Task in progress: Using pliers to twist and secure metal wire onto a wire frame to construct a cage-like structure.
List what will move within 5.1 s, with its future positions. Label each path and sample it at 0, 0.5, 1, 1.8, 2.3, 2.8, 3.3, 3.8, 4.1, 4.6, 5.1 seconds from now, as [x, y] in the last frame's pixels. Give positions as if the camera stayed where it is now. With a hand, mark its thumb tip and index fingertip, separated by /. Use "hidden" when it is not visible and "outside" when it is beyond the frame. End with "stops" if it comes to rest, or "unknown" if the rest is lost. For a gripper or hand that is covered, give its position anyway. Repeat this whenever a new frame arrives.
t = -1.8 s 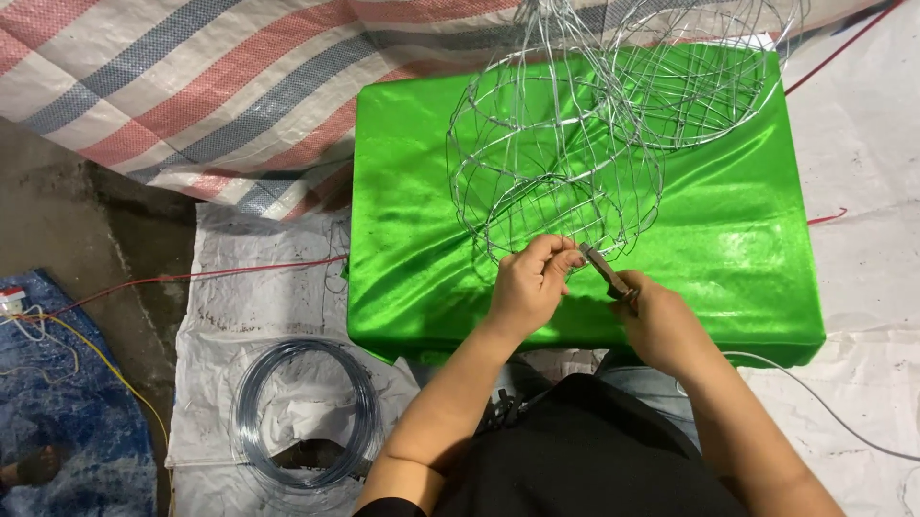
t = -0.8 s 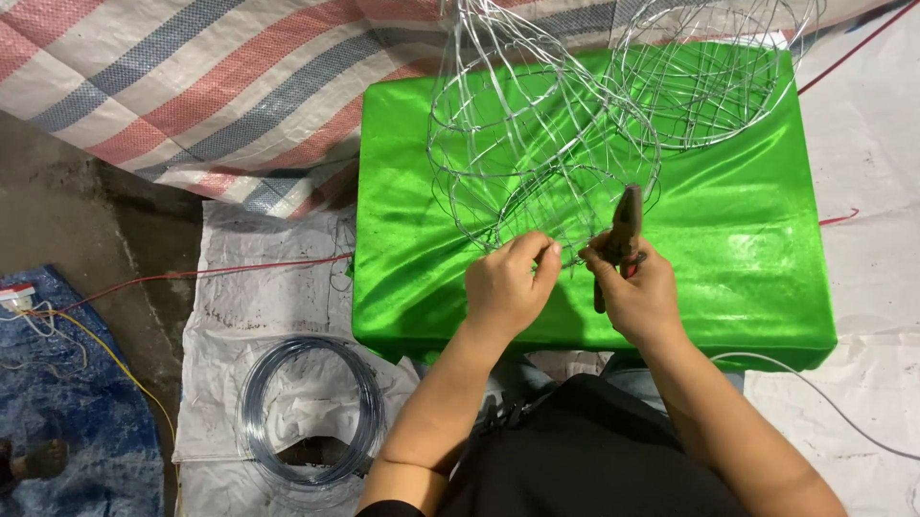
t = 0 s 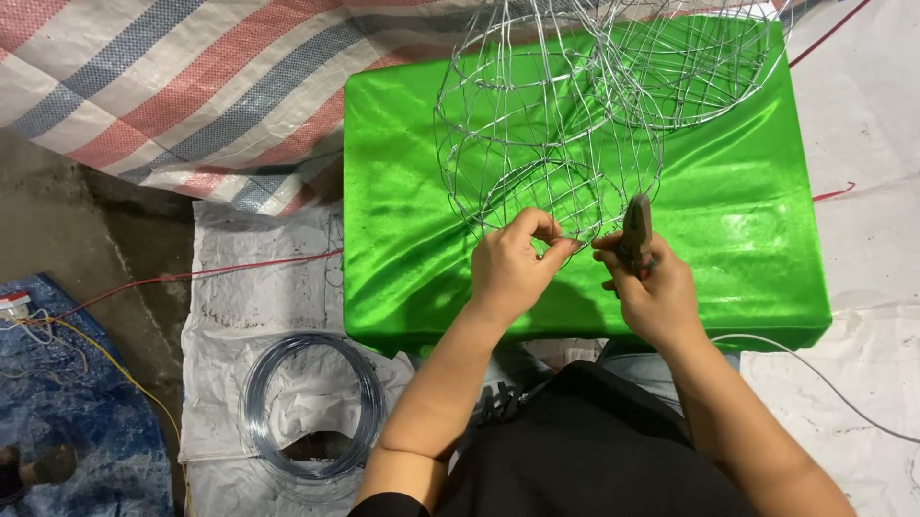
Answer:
pliers with red and black handles: [635, 246] [613, 271] [601, 260] [600, 263] [600, 261] [612, 265] [610, 280] [591, 277] [591, 275] [592, 279] [605, 280]
teardrop-shaped wire cage frame: [549, 126] [543, 117] [535, 112] [542, 115] [542, 111] [543, 119] [536, 125] [549, 122] [547, 120] [542, 123] [539, 129]
left hand: [569, 244]/[554, 238] [569, 239]/[553, 229] [564, 241]/[553, 233] [563, 245]/[554, 237] [565, 246]/[559, 240] [573, 249]/[565, 243] [575, 243]/[562, 239] [579, 219]/[578, 232] [577, 220]/[577, 231] [570, 221]/[575, 236] [579, 228]/[577, 236]
right hand: [600, 249]/[602, 242] [597, 293]/[604, 269] [590, 287]/[595, 260] [583, 287]/[589, 263] [581, 287]/[599, 265] [594, 286]/[614, 277] [602, 309]/[607, 290] [570, 298]/[577, 283] [565, 297]/[577, 284] [565, 304]/[579, 289] [585, 311]/[597, 296]

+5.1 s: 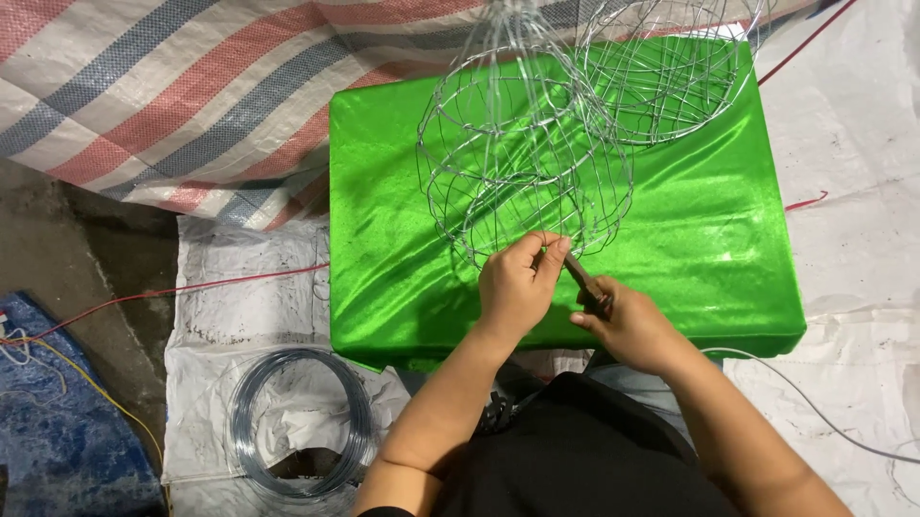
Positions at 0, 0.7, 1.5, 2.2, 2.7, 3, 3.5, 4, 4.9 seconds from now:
pliers with red and black handles: [591, 290] [622, 286] [596, 272] [593, 271] [600, 260] [601, 255] [603, 254] [618, 207] [579, 272]
teardrop-shaped wire cage frame: [523, 144] [518, 142] [506, 148] [506, 151] [505, 153] [511, 150] [501, 157] [495, 152] [492, 134]
left hand: [564, 241]/[562, 248] [546, 257]/[542, 248] [550, 269]/[546, 250] [546, 278]/[549, 257] [536, 281]/[526, 257] [541, 275]/[524, 256] [533, 282]/[527, 270] [512, 218]/[510, 163] [531, 167]/[521, 168]
right hand: [572, 321]/[584, 306] [596, 304]/[587, 267] [564, 268]/[572, 260] [568, 269]/[578, 275] [566, 266]/[573, 266] [567, 264]/[574, 263] [574, 263]/[578, 260] [588, 218]/[597, 206] [563, 286]/[552, 272]

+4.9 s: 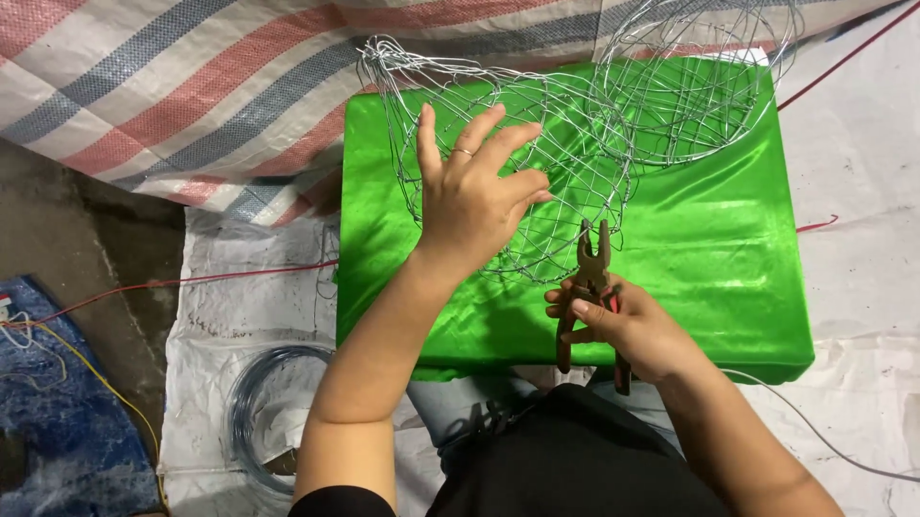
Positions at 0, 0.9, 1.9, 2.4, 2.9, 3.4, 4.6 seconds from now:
pliers with red and black handles: [591, 292] [584, 286] [610, 279] [619, 299] [608, 306] [605, 313] [610, 320]
teardrop-shaped wire cage frame: [513, 154] [505, 156] [511, 158] [531, 160] [524, 159] [530, 164] [510, 163]
left hand: [551, 188]/[541, 188] [562, 198]/[543, 194] [570, 229]/[572, 198] [591, 222]/[577, 221] [578, 210]/[569, 221] [575, 252]/[570, 237] [533, 277]/[568, 222]
right hand: [575, 305]/[564, 289] [571, 307]/[555, 282] [592, 295]/[584, 281] [595, 326]/[584, 307] [587, 329]/[585, 320] [583, 336]/[578, 326] [598, 345]/[577, 326]

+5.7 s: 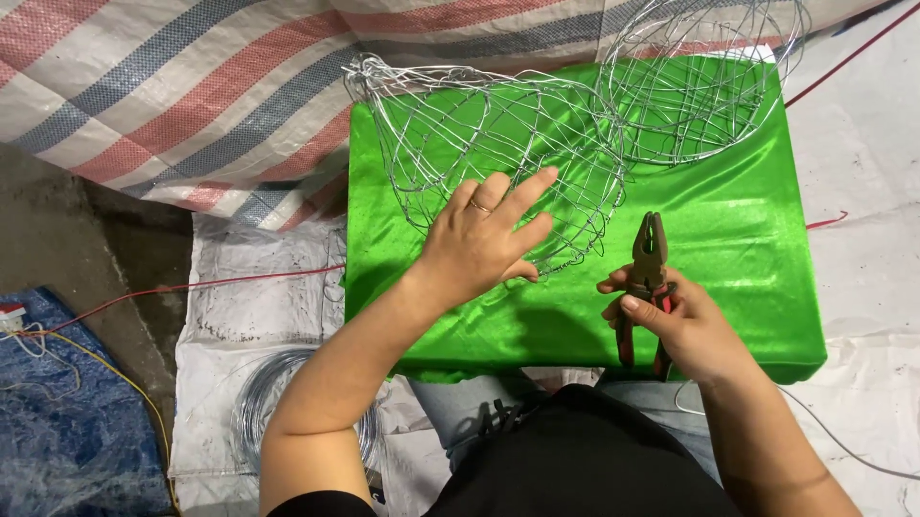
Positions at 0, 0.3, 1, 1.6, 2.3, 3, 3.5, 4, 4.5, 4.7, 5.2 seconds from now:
pliers with red and black handles: [648, 284] [642, 273] [612, 249] [615, 240] [639, 267] [593, 294] [588, 288] [584, 286] [582, 295] [583, 292] [584, 285]
teardrop-shaped wire cage frame: [500, 162] [497, 165] [507, 155] [494, 160] [492, 160] [510, 153] [519, 149] stops
left hand: [522, 276]/[543, 220] [534, 279]/[539, 221] [555, 250]/[572, 223] [552, 245]/[569, 201] [560, 229]/[551, 195] [589, 193]/[549, 196] [584, 185]/[555, 198] [577, 188]/[556, 197] [580, 192]/[558, 200] [582, 193]/[560, 201] [579, 193]/[556, 210]
right hand: [625, 298]/[615, 277] [617, 278]/[611, 260] [581, 257]/[588, 244] [586, 248]/[592, 235] [607, 278]/[611, 256] [569, 311]/[564, 296] [561, 298]/[560, 286] [559, 299]/[559, 286] [561, 310]/[555, 294] [561, 303]/[559, 293] [564, 299]/[566, 296]

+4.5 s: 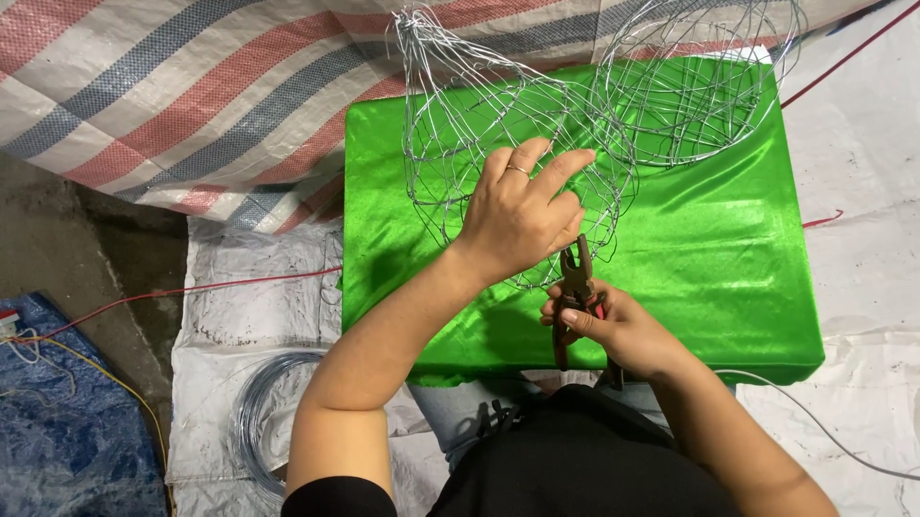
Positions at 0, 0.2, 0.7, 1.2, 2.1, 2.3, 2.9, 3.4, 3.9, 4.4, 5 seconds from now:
pliers with red and black handles: [579, 300] [581, 297] [581, 289] [592, 286] [585, 287] [587, 285] [623, 340] [617, 324] [565, 316] [648, 267] [586, 235]
teardrop-shaped wire cage frame: [517, 158] [517, 158] [518, 157] [526, 154] [524, 159] [523, 157] [524, 179] [528, 173] [527, 164] [516, 162] [507, 149]
left hand: [576, 199]/[555, 207] [578, 200]/[557, 208] [576, 200]/[553, 217] [601, 217]/[567, 215] [620, 192]/[574, 201] [619, 196]/[576, 204] [554, 269]/[580, 261] [530, 291]/[529, 261] [541, 274]/[548, 273] [538, 266]/[527, 257] [515, 269]/[488, 237]
right hand: [559, 315]/[553, 299] [559, 309]/[556, 298] [561, 304]/[564, 301] [569, 306]/[577, 295] [566, 306]/[576, 298] [571, 304]/[579, 297] [597, 359]/[588, 346] [591, 343]/[586, 322] [544, 341]/[547, 330] [615, 281]/[628, 234] [563, 261]/[564, 226]

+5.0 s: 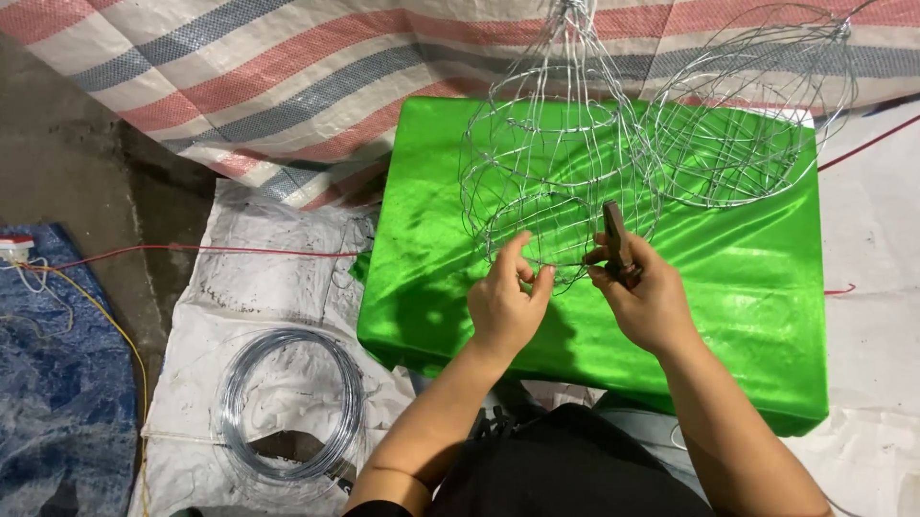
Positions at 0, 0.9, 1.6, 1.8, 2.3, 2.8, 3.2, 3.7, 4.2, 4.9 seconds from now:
pliers with red and black handles: [620, 250] [621, 263] [613, 284] [608, 283] [613, 279] [617, 277] [621, 282] [641, 338] [610, 350] [603, 348]
teardrop-shaped wire cage frame: [559, 155] [559, 167] [570, 173] [565, 175] [555, 176] [558, 178] [559, 180] [545, 184] [578, 180] [588, 180]
left hand: [546, 270]/[526, 235] [560, 264]/[543, 247] [570, 250]/[567, 254] [562, 252]/[555, 255] [572, 273]/[552, 278] [574, 278]/[558, 281] [575, 292]/[560, 295] [554, 247]/[563, 248] [585, 276]/[608, 248] [608, 272]/[607, 261]
right hand: [592, 271]/[600, 238] [593, 272]/[597, 246] [572, 292]/[581, 278] [576, 293]/[582, 266] [582, 288]/[587, 251] [586, 287]/[593, 251] [588, 295]/[591, 257] [609, 353]/[610, 320] [590, 369]/[583, 327] [579, 365]/[571, 333]

